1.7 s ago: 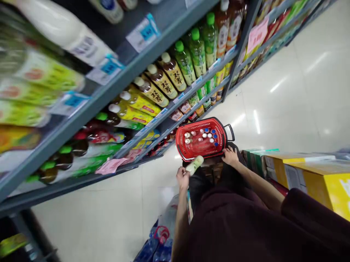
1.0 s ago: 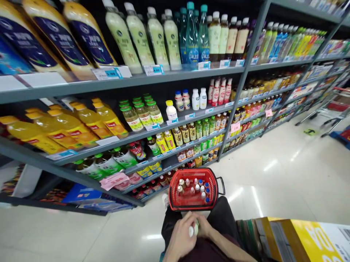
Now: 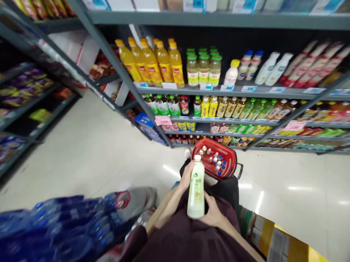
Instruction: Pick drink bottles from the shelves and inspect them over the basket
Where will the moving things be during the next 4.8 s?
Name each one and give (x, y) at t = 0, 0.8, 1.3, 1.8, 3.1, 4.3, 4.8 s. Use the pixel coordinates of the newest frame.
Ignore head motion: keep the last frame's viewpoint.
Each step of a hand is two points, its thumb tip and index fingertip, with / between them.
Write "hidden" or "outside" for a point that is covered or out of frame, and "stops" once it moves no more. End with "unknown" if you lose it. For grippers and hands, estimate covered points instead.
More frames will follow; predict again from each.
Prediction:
left hand: (193, 163)/(200, 163) (185, 163)/(192, 162) (185, 163)/(193, 163) (186, 163)/(193, 163) (186, 163)/(192, 163) (188, 163)/(192, 161) (185, 162)/(193, 161)
right hand: (192, 215)/(195, 190) (200, 210)/(203, 188) (197, 212)/(201, 188) (197, 212)/(201, 188) (196, 213)/(201, 188) (196, 210)/(200, 184) (206, 209)/(196, 193)

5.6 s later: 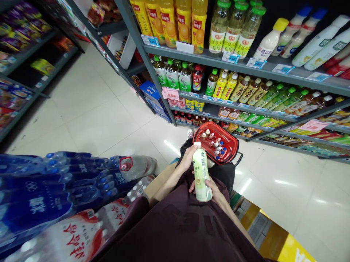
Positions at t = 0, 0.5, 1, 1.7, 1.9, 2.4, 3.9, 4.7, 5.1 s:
right hand: (204, 181)/(193, 174) (209, 172)/(193, 175) (208, 171)/(194, 171) (205, 172)/(195, 170) (204, 174)/(197, 166) (202, 178)/(202, 165) (204, 168)/(195, 169) stops

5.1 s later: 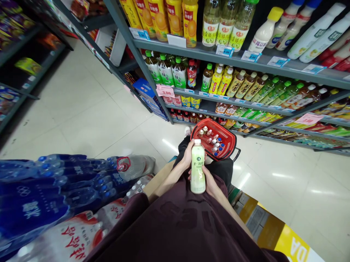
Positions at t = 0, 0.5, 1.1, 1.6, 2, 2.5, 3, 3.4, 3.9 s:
right hand: (202, 165)/(193, 167) (202, 165)/(193, 166) (202, 171)/(195, 167) (194, 181)/(195, 166) (194, 180)/(195, 167) (193, 179)/(195, 167) (191, 181)/(195, 166) (191, 177)/(195, 166) (193, 172)/(194, 165)

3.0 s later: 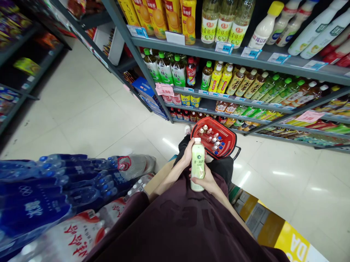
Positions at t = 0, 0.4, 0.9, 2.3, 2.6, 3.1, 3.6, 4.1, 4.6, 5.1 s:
left hand: (194, 137)/(203, 147) (194, 137)/(203, 147) (195, 137)/(203, 147) (191, 139)/(200, 144) (191, 139)/(199, 145) (190, 138)/(199, 145) (191, 139)/(199, 145) (191, 139)/(199, 146) (194, 141)/(200, 145) (196, 146)/(199, 142)
right hand: (191, 180)/(195, 165) (191, 175)/(195, 164) (193, 171)/(194, 164) (194, 171)/(202, 168) (193, 172)/(202, 169) (193, 172)/(202, 169) (193, 171)/(202, 169) (193, 171)/(202, 170) (195, 170)/(199, 164) (202, 163)/(199, 160)

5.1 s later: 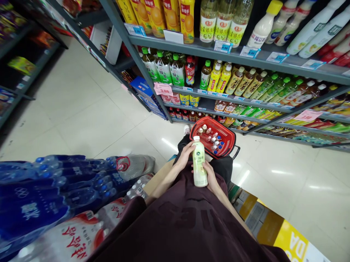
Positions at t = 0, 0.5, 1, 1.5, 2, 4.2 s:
pale green drink bottle with white cap: (200, 163) (200, 163) (200, 162) (200, 162) (201, 162) (292, 91)
left hand: (195, 146)/(199, 141) (195, 154)/(200, 141) (195, 154)/(200, 141) (196, 153)/(199, 141) (200, 149)/(200, 142) unknown
right hand: (201, 162)/(198, 160) (204, 160)/(197, 160) (205, 160)/(197, 160) (201, 163)/(199, 161) (197, 167)/(199, 159) (267, 103)/(291, 79)

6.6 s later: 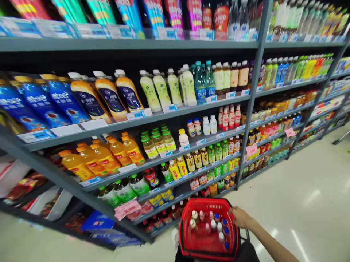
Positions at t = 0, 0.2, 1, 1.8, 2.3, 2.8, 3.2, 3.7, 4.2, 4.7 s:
small pink and white drink bottle: (207, 229) (207, 229) (207, 229) (207, 229) (207, 229) (212, 235) (216, 240) (218, 239) (218, 256) outside

